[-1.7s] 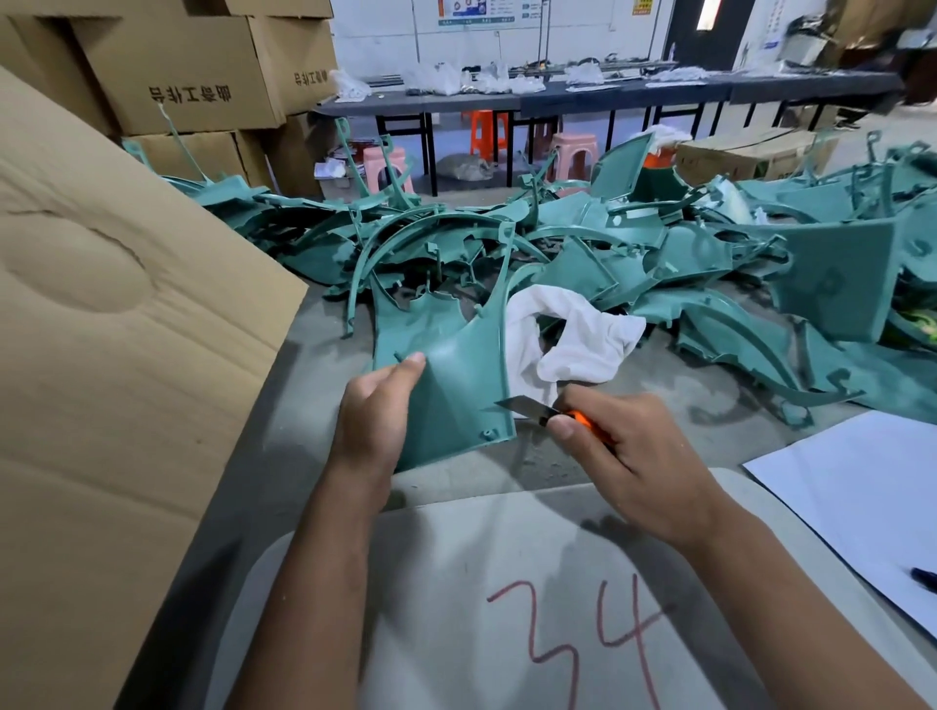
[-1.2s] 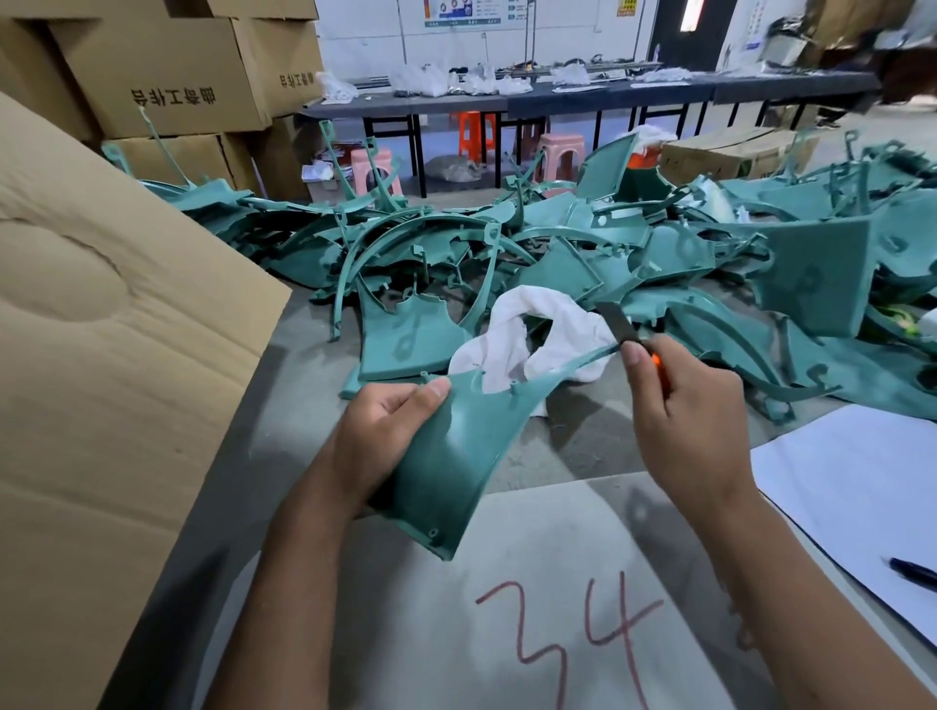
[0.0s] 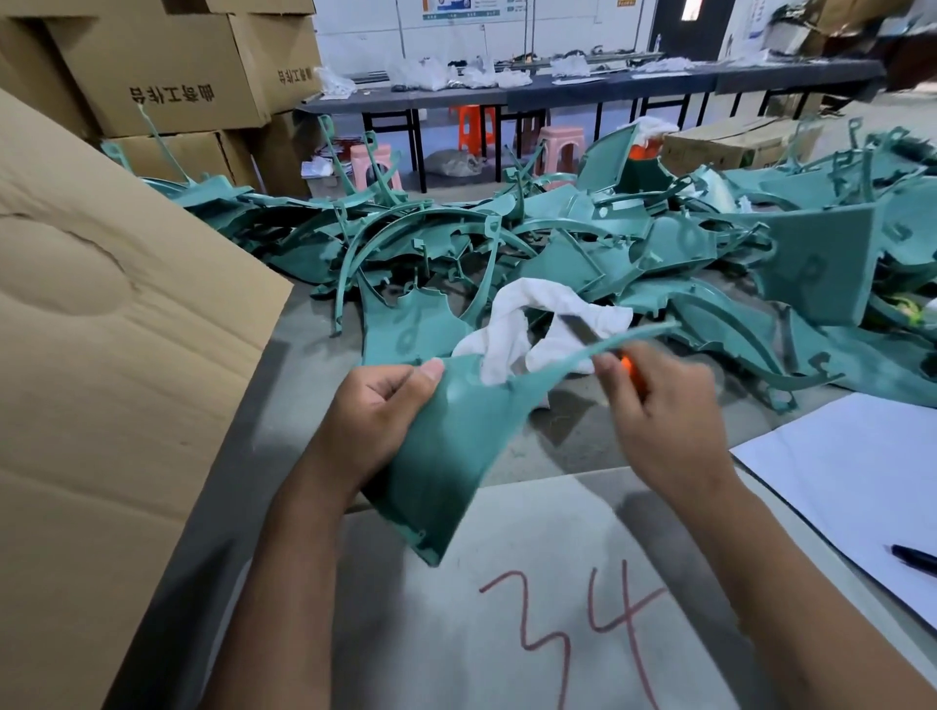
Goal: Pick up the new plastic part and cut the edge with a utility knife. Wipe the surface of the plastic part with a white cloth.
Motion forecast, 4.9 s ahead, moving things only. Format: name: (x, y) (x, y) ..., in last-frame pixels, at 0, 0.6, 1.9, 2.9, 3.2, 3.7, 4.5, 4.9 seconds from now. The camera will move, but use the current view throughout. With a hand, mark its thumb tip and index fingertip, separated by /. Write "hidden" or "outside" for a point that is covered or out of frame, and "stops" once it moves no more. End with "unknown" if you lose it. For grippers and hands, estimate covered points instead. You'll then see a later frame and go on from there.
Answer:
teal plastic part with curved arm: (451, 447) (455, 401) (410, 391) (487, 373) (510, 380) (526, 448) (465, 349) (368, 335)
orange utility knife: (627, 366) (547, 432) (553, 515) stops
white cloth: (539, 328) (539, 328) (524, 334) (556, 393) (586, 388) (622, 367) (666, 360) (649, 345)
left hand: (438, 361)/(398, 415) (414, 345)/(403, 407) (360, 343)/(344, 408) (444, 337)/(426, 403) (471, 323)/(424, 391) (505, 371)/(462, 408) (403, 317)/(423, 312) (307, 339)/(346, 350)
right hand: (595, 352)/(602, 387) (511, 417)/(552, 449) (475, 386)/(499, 335) (523, 388)/(531, 362) (552, 349)/(587, 398) (610, 332)/(591, 378) (671, 326)/(662, 338) (669, 311)/(644, 334)

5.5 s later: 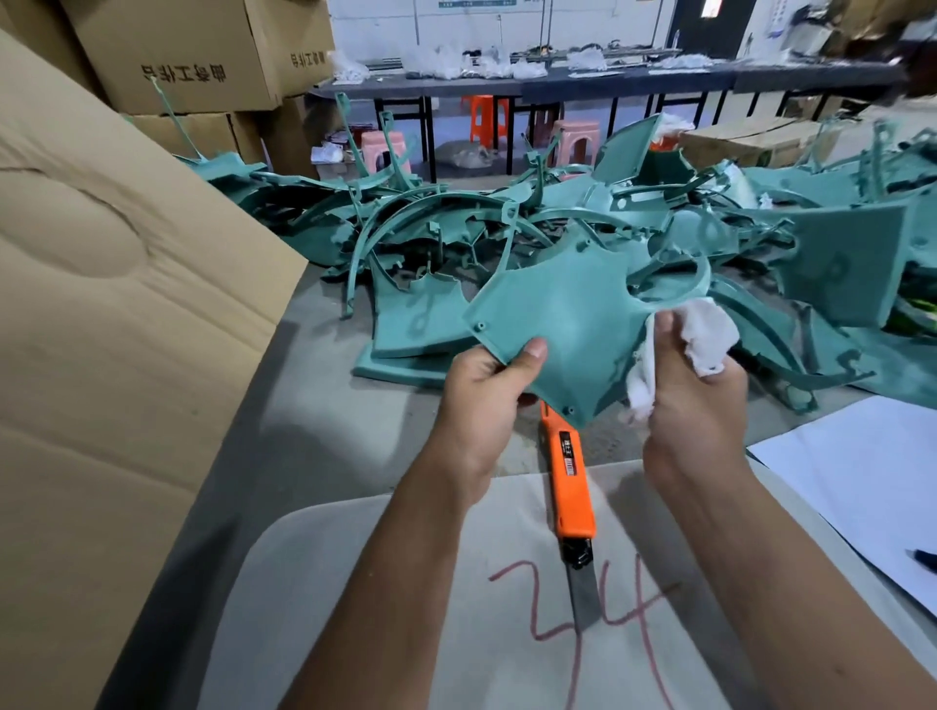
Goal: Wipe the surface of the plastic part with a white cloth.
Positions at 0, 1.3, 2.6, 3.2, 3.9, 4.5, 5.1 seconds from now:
teal plastic part with curved arm: (571, 322) (391, 352) (484, 332) (545, 426) (536, 418) (514, 427) (534, 406)
white cloth: (685, 344) (570, 438) (709, 358) (625, 340) (660, 322) (577, 373) (693, 347)
left hand: (535, 344)/(553, 328) (307, 310)/(358, 339) (434, 333)/(437, 324) (545, 355)/(504, 385) (484, 318)/(455, 378) (475, 321)/(441, 380) (469, 317)/(468, 377)
right hand: (654, 315)/(646, 362) (566, 429)/(594, 440) (758, 313)/(736, 321) (624, 311)/(575, 342) (640, 321)/(658, 283) (547, 368)/(576, 370) (672, 342)/(698, 336)

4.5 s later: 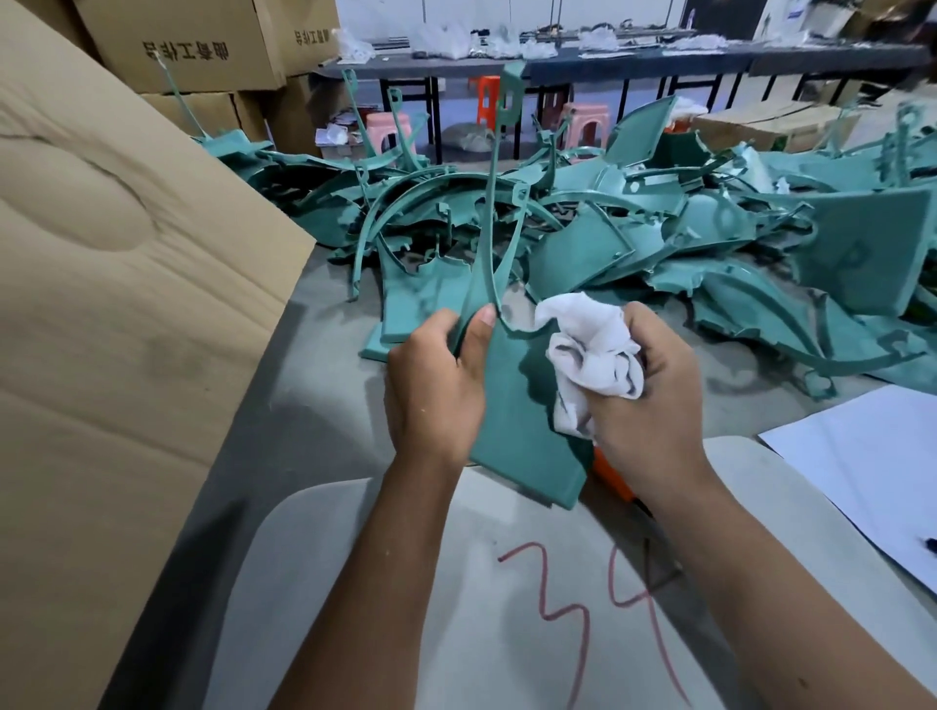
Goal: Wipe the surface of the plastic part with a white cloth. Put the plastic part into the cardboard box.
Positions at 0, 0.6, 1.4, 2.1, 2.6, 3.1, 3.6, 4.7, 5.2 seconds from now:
teal plastic part with curved arm: (524, 410) (545, 389) (508, 362) (471, 324) (591, 335) (549, 263) (541, 293) (536, 391) (321, 60)
white cloth: (590, 356) (707, 331) (595, 335) (662, 324) (725, 311) (651, 322) (635, 345) (648, 328) (644, 340)
left hand: (487, 302)/(451, 362) (480, 298)/(477, 360) (441, 278)/(429, 346) (370, 288)/(402, 341) (524, 309)/(523, 304) (516, 310)/(484, 317) (486, 322)/(448, 321) (453, 281)/(463, 343) outside
right hand: (559, 351)/(588, 353) (688, 325)/(715, 319) (586, 344)/(600, 377) (629, 332)/(635, 325) (738, 262)/(690, 307) (647, 292)/(590, 341) (604, 300)/(598, 336) (668, 296)/(654, 323) (542, 222)/(538, 206)

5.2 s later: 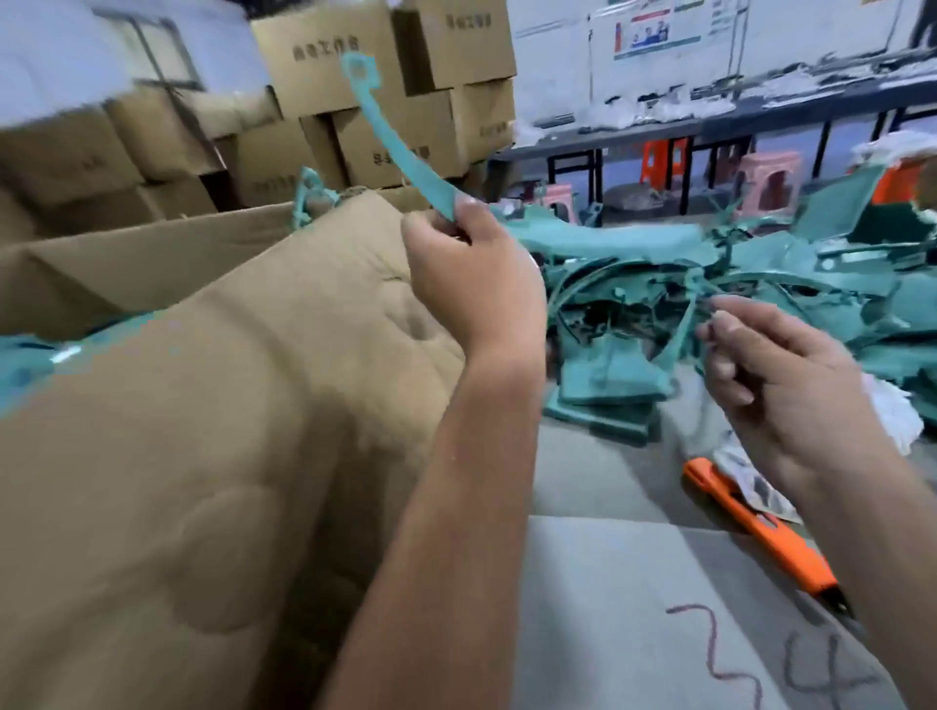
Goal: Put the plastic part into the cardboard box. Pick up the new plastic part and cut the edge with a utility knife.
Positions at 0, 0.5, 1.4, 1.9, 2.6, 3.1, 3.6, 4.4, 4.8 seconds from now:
teal plastic part with curved arm: (564, 239) outside hidden hidden hidden hidden hidden hidden hidden
orange utility knife: (776, 539) (776, 539) (776, 539) (776, 539) (810, 522) (923, 404) (774, 399) (713, 456) (792, 446)
teal plastic part with curved arm: (612, 369) (612, 369) (594, 366) (612, 368) (571, 365) (578, 372) (572, 371) (591, 419) (570, 420)
left hand: (454, 196)/(467, 225) outside/(7, 224) (303, 145)/(278, 131) (587, 409)/(585, 371) (590, 388)/(589, 378) (594, 412)/(589, 396) (593, 421)/(585, 398) (558, 451)/(571, 422) (537, 457)/(544, 422)
right hand: (715, 325)/(711, 313) (184, 248)/(185, 247) (593, 401)/(642, 373) (632, 374)/(654, 375) (727, 475)/(746, 460) outside (798, 431)/(783, 398) (714, 466)/(706, 455) (789, 454)/(780, 414)

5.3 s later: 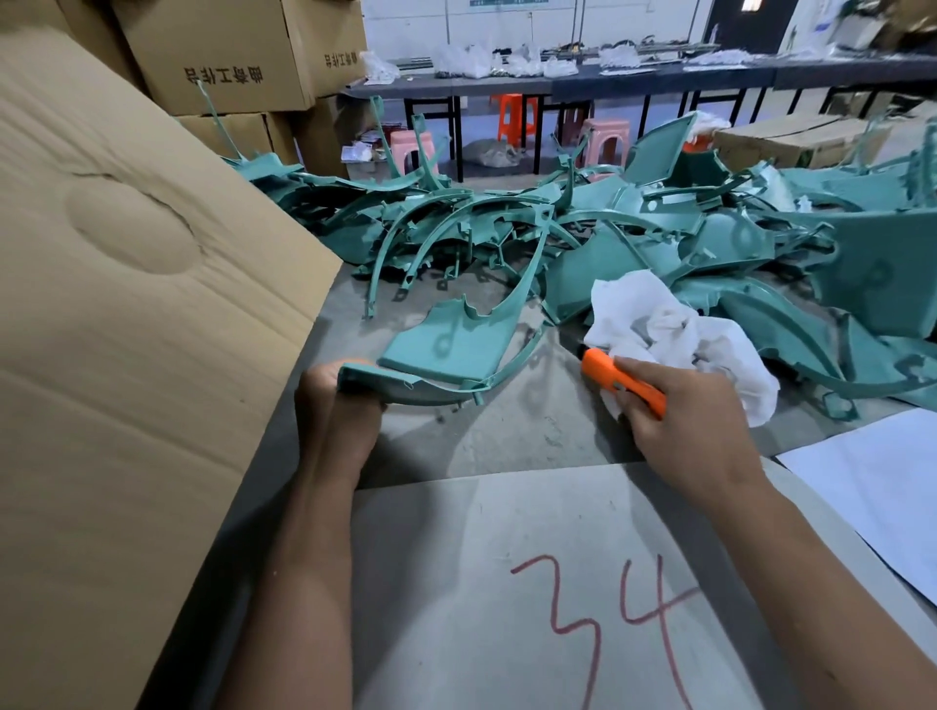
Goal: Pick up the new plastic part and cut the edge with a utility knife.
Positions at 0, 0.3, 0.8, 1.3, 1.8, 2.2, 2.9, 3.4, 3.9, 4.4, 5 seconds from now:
orange utility knife: (618, 379) (601, 383) (571, 399) (590, 382) (596, 382) (573, 395) (646, 357) (587, 384) (556, 405) (548, 418) (554, 406)
teal plastic part with curved arm: (417, 386) (414, 386) (416, 384) (418, 387) (416, 386) (409, 384) (392, 376) (396, 377) (405, 390) (419, 421) (415, 414)
left hand: (371, 389)/(385, 393) (371, 390)/(388, 356) (376, 388)/(393, 342) (377, 382)/(401, 345) (372, 394)/(385, 379) (369, 403)/(377, 380) (348, 402)/(355, 374) (349, 402)/(367, 376) (367, 392)/(362, 378) (395, 388)/(400, 390) (388, 394)/(398, 394)
right hand: (618, 391)/(608, 354) (608, 394)/(591, 359) (566, 431)/(601, 397) (605, 384)/(623, 417) (594, 390)/(587, 361) (577, 400)/(564, 372) (648, 366)/(653, 336) (584, 390)/(581, 356) (567, 414)/(545, 389) (561, 426)/(538, 396) (581, 415)/(558, 384)

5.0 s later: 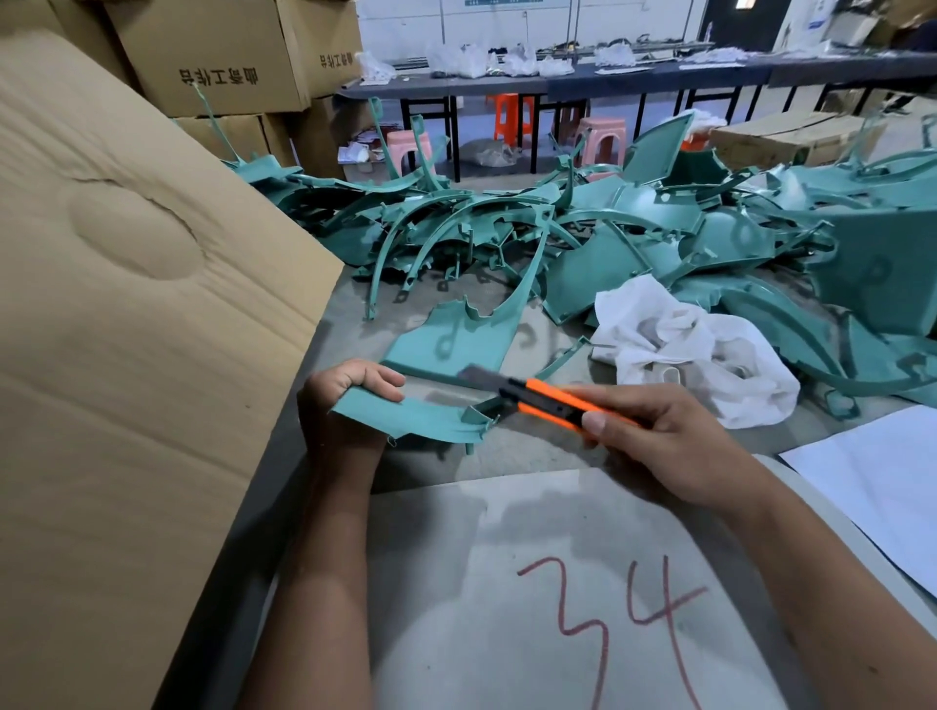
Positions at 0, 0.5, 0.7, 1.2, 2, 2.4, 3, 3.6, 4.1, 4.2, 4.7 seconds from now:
orange utility knife: (556, 407) (556, 412) (562, 419) (572, 389) (557, 406) (543, 398) (553, 402) (584, 376) (587, 365) (572, 367) (560, 382)
teal plastic part with curved arm: (417, 417) (410, 414) (409, 418) (401, 400) (394, 396) (396, 389) (405, 413) (407, 431) (413, 375) (408, 360) (428, 370)
left hand: (390, 397)/(400, 396) (392, 400)/(397, 402) (385, 403)/(399, 399) (356, 404)/(392, 395) (364, 392)/(333, 382) (354, 389)/(351, 381) (362, 367)/(370, 367) (380, 352)/(448, 393) (381, 360)/(383, 369) (369, 353)/(375, 366) (395, 361)/(405, 372)
right hand: (584, 416)/(561, 386) (576, 422)/(552, 392) (586, 428)/(558, 397) (603, 402)/(580, 373) (585, 411)/(560, 386) (578, 405)/(548, 380) (585, 405)/(558, 386) (606, 387)/(589, 394) (589, 393)/(596, 384) (576, 394)/(583, 396) (565, 398)/(580, 409)

